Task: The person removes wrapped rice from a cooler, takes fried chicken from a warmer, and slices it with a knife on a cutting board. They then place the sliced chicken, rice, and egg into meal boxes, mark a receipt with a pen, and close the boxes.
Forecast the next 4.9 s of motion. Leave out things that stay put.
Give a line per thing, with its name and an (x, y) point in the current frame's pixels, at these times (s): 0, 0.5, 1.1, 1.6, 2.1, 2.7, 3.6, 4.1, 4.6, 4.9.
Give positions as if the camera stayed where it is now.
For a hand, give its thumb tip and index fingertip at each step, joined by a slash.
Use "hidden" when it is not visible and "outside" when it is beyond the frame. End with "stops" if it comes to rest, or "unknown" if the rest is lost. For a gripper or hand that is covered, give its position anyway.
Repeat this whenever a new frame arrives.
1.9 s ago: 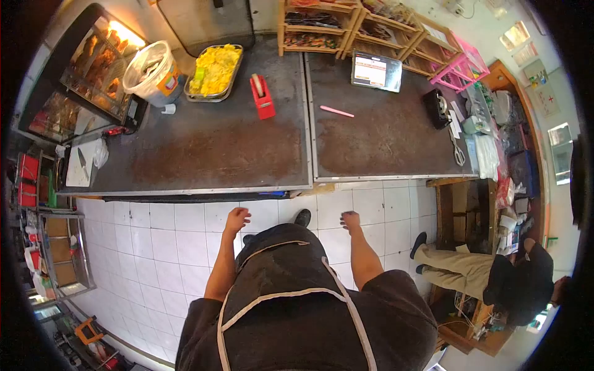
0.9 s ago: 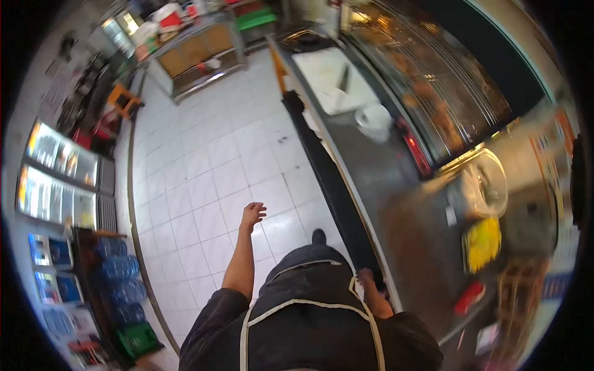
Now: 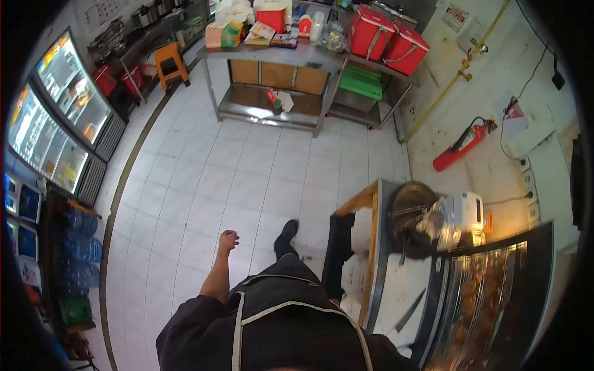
red cooler lid with white underside: (375, 19) (375, 19) (377, 19) (399, 14) (404, 21) stops
paper-wrapped rice ball: hidden hidden hidden hidden hidden hidden (344, 6) (317, 20) (270, 29) (231, 37)
paper-wrapped rice ball: hidden hidden hidden hidden hidden hidden hidden outside (272, 25) (233, 33)
left hand: (235, 232)/(235, 232) (295, 84)/(295, 87) (372, 16)/(364, 14) (401, 1)/outside (361, 4)/(361, 6) (362, 4)/(362, 4) (340, 1)/(339, 2) (312, 16)/(312, 18) (264, 26)/(265, 28) (225, 34)/(225, 37)
right hand: (324, 297)/(324, 300) (369, 119)/(368, 121) (401, 39)/(399, 39) (402, 16)/(409, 14) (369, 17)/(369, 17) (366, 32)/(366, 34) (355, 29)/(354, 31) outside (282, 23)/(273, 16) outside

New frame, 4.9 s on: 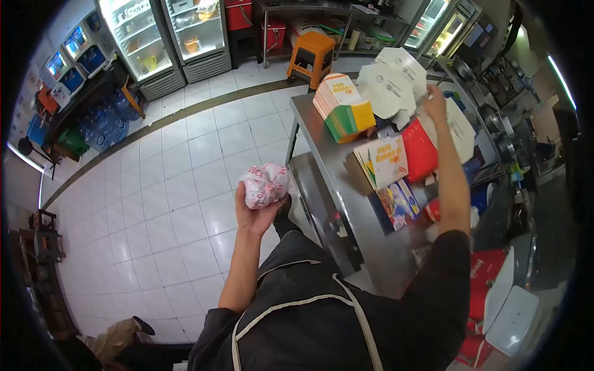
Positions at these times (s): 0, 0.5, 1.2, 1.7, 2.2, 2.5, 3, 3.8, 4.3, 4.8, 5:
paper-wrapped rice ball: (257, 188) (251, 70) (364, 18) (403, 42) (397, 27) outside (216, 168) (114, 347) (99, 364) hidden hidden
paper-wrapped rice ball: (275, 179) (263, 70) (370, 19) (406, 44) (401, 30) (390, 0) (182, 183) (100, 333) (90, 353) hidden hidden
blue and white meal box: hidden (393, 62) (387, 59) (388, 68) (401, 33) (401, 40) (224, 118) (146, 315) (126, 360) outside outside
blue and white meal box: hidden hidden (383, 54) (383, 60) (394, 24) (392, 29) (223, 112) (148, 314) (127, 360) outside outside
left hand: (238, 183)/(260, 168) (243, 62)/(253, 62) (361, 12)/(370, 16) (402, 32)/(409, 44) (396, 17)/(404, 27) outside (246, 161)/(207, 186) (118, 361)/(109, 346) (99, 370)/(94, 359) unknown
right hand: (423, 96)/(427, 83) (410, 57)/(419, 47) (399, 56)/(400, 50) (401, 61)/(399, 59) (419, 26)/(415, 22) (407, 15)/(411, 15) (199, 153)/(205, 162) (118, 320)/(118, 324) (107, 353)/(107, 357) outside unknown

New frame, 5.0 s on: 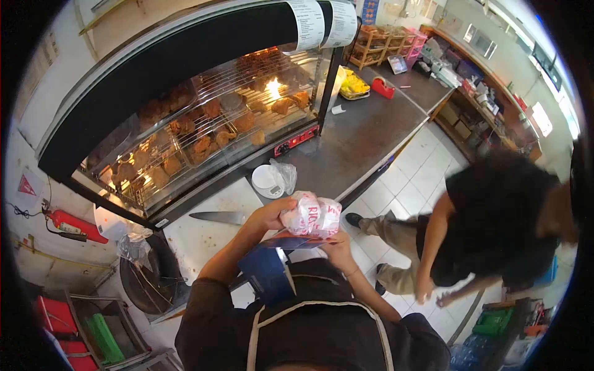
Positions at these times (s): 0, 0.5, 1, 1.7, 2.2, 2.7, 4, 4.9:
paper-wrapped rice ball: (300, 214) (286, 165) (282, 157) (264, 139) (316, 165) (294, 180) (368, 144) (368, 144)
paper-wrapped rice ball: (326, 218) (315, 138) (310, 126) (294, 107) (332, 143) (309, 173) (317, 174) (317, 174)
blue and white meal box: (269, 272) (349, 173) (372, 131) stops
blue and white meal box: (267, 275) (306, 205) (321, 185) (319, 168) (319, 144) (315, 155) stops
left hand: (287, 202)/(310, 200) (281, 139)/(293, 134) (281, 127)/(291, 123) (257, 115)/(269, 107) (315, 139)/(321, 140) (297, 156)/(298, 158) (240, 196)/(237, 194) (249, 199)/(245, 197)
right hand: (313, 246)/(311, 235) (380, 130)/(378, 128) (350, 117)/(349, 102) (339, 159)/(335, 153) (337, 142)/(338, 131) (306, 172)/(305, 164) (287, 189)/(288, 191) (251, 162)/(240, 161)

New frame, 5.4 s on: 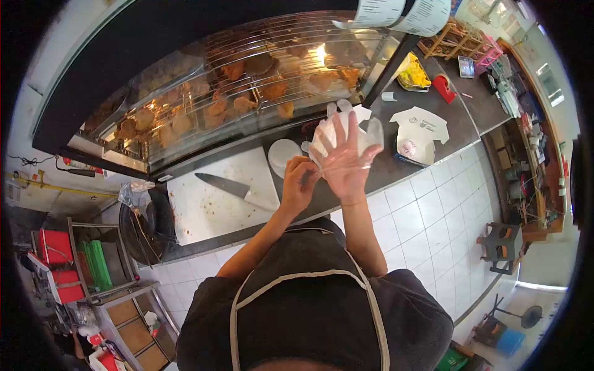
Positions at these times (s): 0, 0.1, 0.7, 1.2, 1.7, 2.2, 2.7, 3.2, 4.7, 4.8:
sliding glass warmer door: (292, 74) (292, 74) (292, 74) (261, 75) (198, 102) (181, 151) stops
left hand: (319, 176)/(315, 172) (336, 177)/(335, 173) (367, 144)/(366, 129) (291, 33)/(229, 45) (195, 75)/(144, 115) (192, 176)/(169, 186) (201, 238)/(196, 233) (215, 243)/(213, 238) (223, 226)/(221, 220) (221, 224)/(219, 217)
right hand: (384, 145)/(349, 114) (409, 148)/(369, 111) (392, 101)/(390, 82) (360, 84)/(389, 72) (332, 102)/(339, 73) (360, 28)/(366, 19) (376, 11)/(374, 1) outside outside outside

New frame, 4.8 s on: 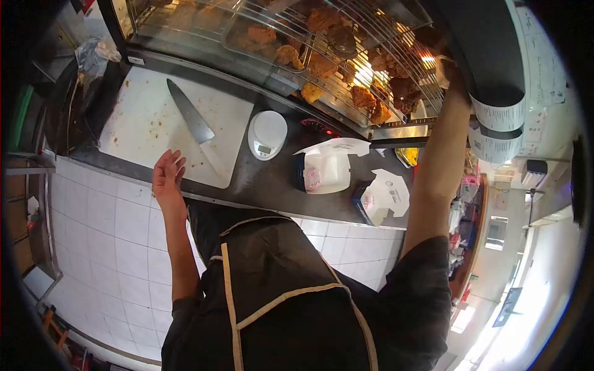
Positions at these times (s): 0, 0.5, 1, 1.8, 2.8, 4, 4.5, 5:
oblong fried chicken fillet: hidden (440, 86) (218, 133) (165, 119) stops
rounded fried chicken fillet: hidden (442, 92) (232, 142) (168, 142) (175, 140) stops
white-handled kitchen knife: (200, 129) (200, 129) (200, 129) (200, 129) (193, 119) (159, 139) stops
left hand: (169, 162)/(169, 151) (172, 159)/(173, 143) (123, 169)/(126, 158) (104, 163)/(106, 153) (139, 129)/(140, 118) (170, 90)/(172, 91) stops
right hand: (463, 45)/(459, 35) (456, 86)/(455, 76) (229, 147)/(235, 127) (167, 135)/(182, 100) (204, 143)/(208, 127) (163, 168)/(168, 157) (168, 168)/(172, 153) (165, 166)/(171, 153)

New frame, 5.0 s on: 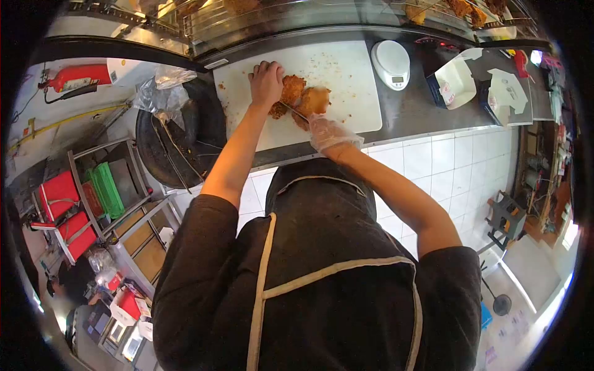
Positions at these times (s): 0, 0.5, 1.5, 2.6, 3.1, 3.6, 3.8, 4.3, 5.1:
white-handled kitchen knife: (296, 112) (301, 117) (303, 110) (308, 112) (353, 105) (314, 104) (314, 103) (317, 97) (313, 103)
left hand: (281, 70)/(280, 70) (279, 63)/(281, 59) (284, 65)/(284, 64) (291, 61)/(290, 61) (294, 82)/(291, 77) (287, 52)/(287, 46) (299, 51)/(298, 48) (302, 53)/(302, 49) (301, 54)/(300, 53)
right hand: (315, 134)/(313, 120) (325, 133)/(324, 127) (323, 128)/(321, 116) (330, 131)/(329, 123) (373, 130)/(377, 127) (333, 121)/(332, 115) (336, 122)/(335, 117) (338, 115)/(336, 109) (332, 122)/(328, 105)

